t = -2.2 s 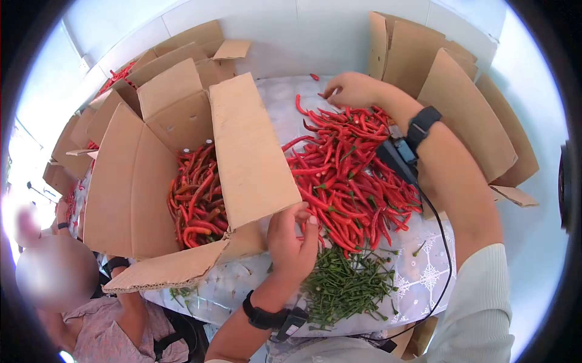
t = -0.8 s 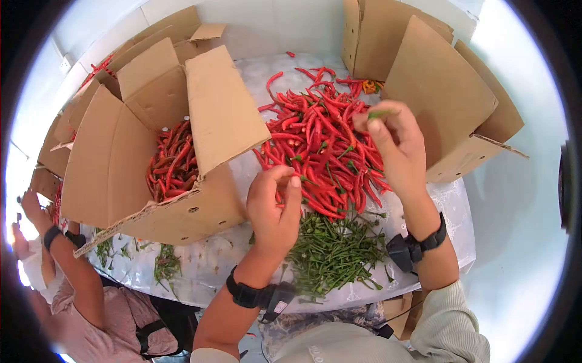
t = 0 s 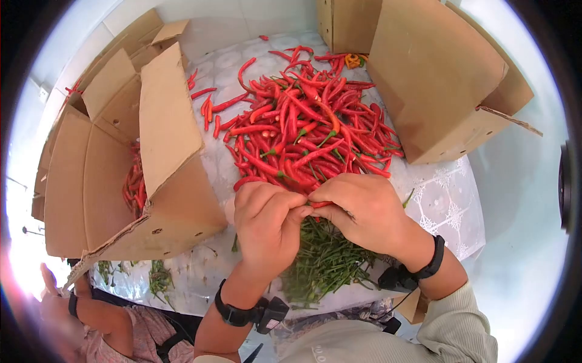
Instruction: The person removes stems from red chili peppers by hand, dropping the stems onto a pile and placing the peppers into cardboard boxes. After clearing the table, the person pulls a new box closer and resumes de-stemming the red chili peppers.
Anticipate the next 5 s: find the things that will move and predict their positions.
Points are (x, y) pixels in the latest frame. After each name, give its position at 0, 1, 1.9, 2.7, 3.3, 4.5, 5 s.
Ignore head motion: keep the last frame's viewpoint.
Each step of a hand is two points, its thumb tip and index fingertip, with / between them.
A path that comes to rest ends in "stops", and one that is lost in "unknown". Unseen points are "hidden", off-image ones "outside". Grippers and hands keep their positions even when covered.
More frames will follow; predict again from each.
bunch of red chili peppers: (319, 204) (352, 134) (339, 191) (345, 198) (360, 148) (340, 175) (336, 188)
left hand: (307, 206)/(300, 202) (302, 217)/(310, 212) (306, 211)/(299, 202) (316, 217)/(307, 212) (293, 214)/(290, 210) (321, 218)/(329, 210) (307, 204)/(302, 191)
right hand: (317, 211)/(320, 201) (337, 132)/(329, 120) (311, 199)/(313, 198) (323, 214)/(324, 211) (335, 160)/(335, 143) (314, 181)/(319, 188) (316, 215)/(316, 200)

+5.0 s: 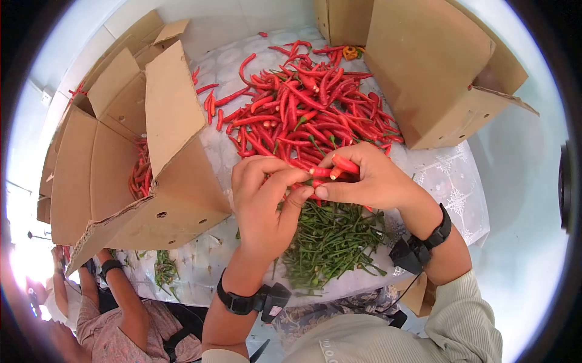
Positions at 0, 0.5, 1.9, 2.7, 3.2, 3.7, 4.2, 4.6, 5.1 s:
bunch of red chili peppers: (335, 169) (333, 176) (349, 147) (335, 168) (330, 182) (336, 186) (341, 122) (330, 135) (361, 124)
left hand: (307, 186)/(302, 173) (308, 191)/(299, 189) (296, 184)/(294, 179) (302, 184)/(296, 172) (307, 190)/(300, 183) (310, 195)/(304, 190) (308, 199)/(303, 196) (294, 185)/(289, 187) (292, 183)/(286, 181)
right hand: (315, 196)/(316, 182) (319, 199)/(322, 186) (335, 155)/(353, 151) (309, 191)/(320, 174) (314, 203)/(322, 183) (318, 210)/(324, 192) (324, 132)/(335, 121) (323, 145)/(322, 127) (333, 137)/(346, 134)

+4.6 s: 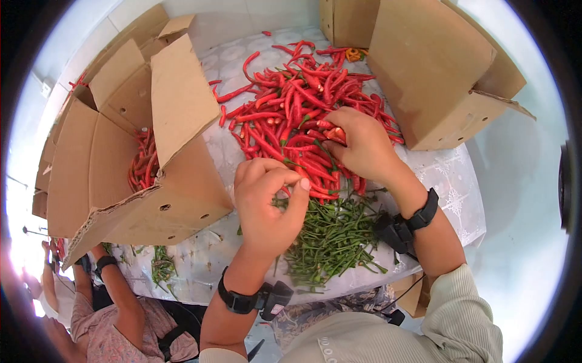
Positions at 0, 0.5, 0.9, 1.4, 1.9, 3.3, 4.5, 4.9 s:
bunch of red chili peppers: (334, 133) (365, 123) (350, 142) (334, 175) (352, 140) (341, 178) (359, 150) (357, 149)
left hand: (299, 181)/(295, 182) (297, 179)/(291, 176) (300, 191)/(292, 186) (304, 185)/(300, 177) (315, 188)/(310, 176) (315, 184)/(309, 175) (278, 187)/(278, 179) (282, 191)/(281, 178)
right hand: (327, 142)/(327, 126) (338, 135)/(350, 133) (326, 153)/(334, 147) (319, 195)/(315, 173) (335, 148)/(349, 139) (324, 193)/(327, 174) (336, 175)/(341, 160) (336, 169)/(342, 156)

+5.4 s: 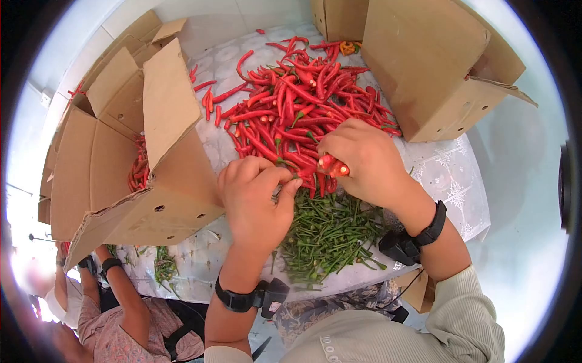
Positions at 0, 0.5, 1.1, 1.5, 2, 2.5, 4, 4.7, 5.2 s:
bunch of red chili peppers: (331, 166) (324, 181) (325, 182) (351, 137) (360, 126) (332, 164) hidden hidden hidden
left hand: (294, 183)/(287, 182) (301, 185)/(293, 180) (299, 187)/(292, 182) (286, 177)/(283, 166) (273, 160)/(263, 155) (285, 167)/(279, 161) (299, 184)/(293, 186) (275, 166)/(270, 163) (302, 177)/(291, 163)
right hand: (326, 165)/(330, 152) (324, 178)/(318, 167) (324, 181)/(317, 172) (331, 142)/(334, 128) (330, 145)/(339, 121) (312, 187)/(315, 163) unknown

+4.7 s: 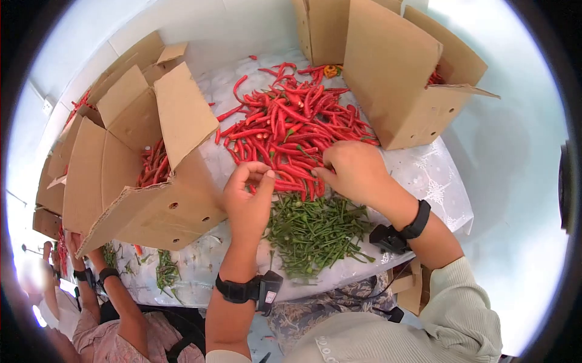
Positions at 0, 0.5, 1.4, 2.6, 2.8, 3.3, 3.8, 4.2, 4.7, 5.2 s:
bunch of red chili peppers: hidden (312, 165) (321, 184) (343, 175) (334, 168) (334, 178) (347, 153) (345, 142) (325, 168) (336, 155)
left hand: (271, 173)/(267, 171) (295, 181)/(284, 169) (301, 189)/(295, 186) (289, 184)/(288, 188) (289, 183)/(288, 187) (278, 180)/(278, 180) (268, 190)/(266, 173) (287, 188)/(282, 177) (281, 178)/(279, 172) (276, 190)/(273, 179)
right hand: (322, 175)/(332, 169) (315, 173)/(314, 161) (310, 192)/(312, 184) (345, 181)/(337, 172) (330, 171)/(331, 164) (337, 183)/(336, 168) (335, 135)/(331, 143) (332, 136)/(328, 143) (316, 178)/(316, 162) (315, 165)/(321, 160)

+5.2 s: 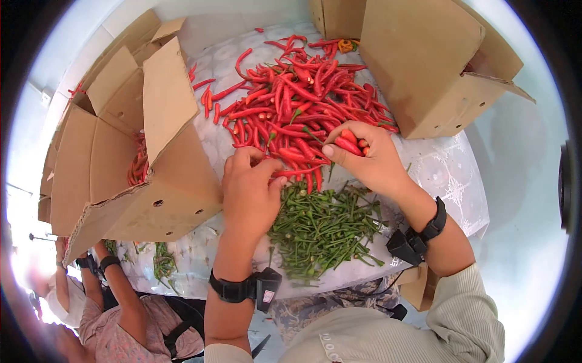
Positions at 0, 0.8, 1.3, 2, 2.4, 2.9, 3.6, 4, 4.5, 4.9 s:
bunch of red chili peppers: (350, 143) (339, 163) (328, 174) (318, 170) (349, 146) (321, 170) (350, 130) (354, 133) (332, 172) (334, 178)
left hand: (278, 179)/(275, 167) (304, 177)/(298, 168) (303, 181)/(297, 172) (274, 169)/(271, 154) (285, 178)/(285, 163) (284, 179)/(282, 166) (304, 182)/(291, 174) (295, 184)/(290, 177) (306, 177)/(299, 171) (311, 186)/(302, 183)
right hand: (324, 155)/(332, 148) (322, 180)/(327, 169) (318, 184)/(320, 169) (321, 182)/(305, 160) (328, 153)/(332, 137) (325, 178)/(315, 159) (337, 138)/(340, 124) (331, 141)/(335, 127) (330, 180)/(321, 159) (325, 193)/(317, 173)

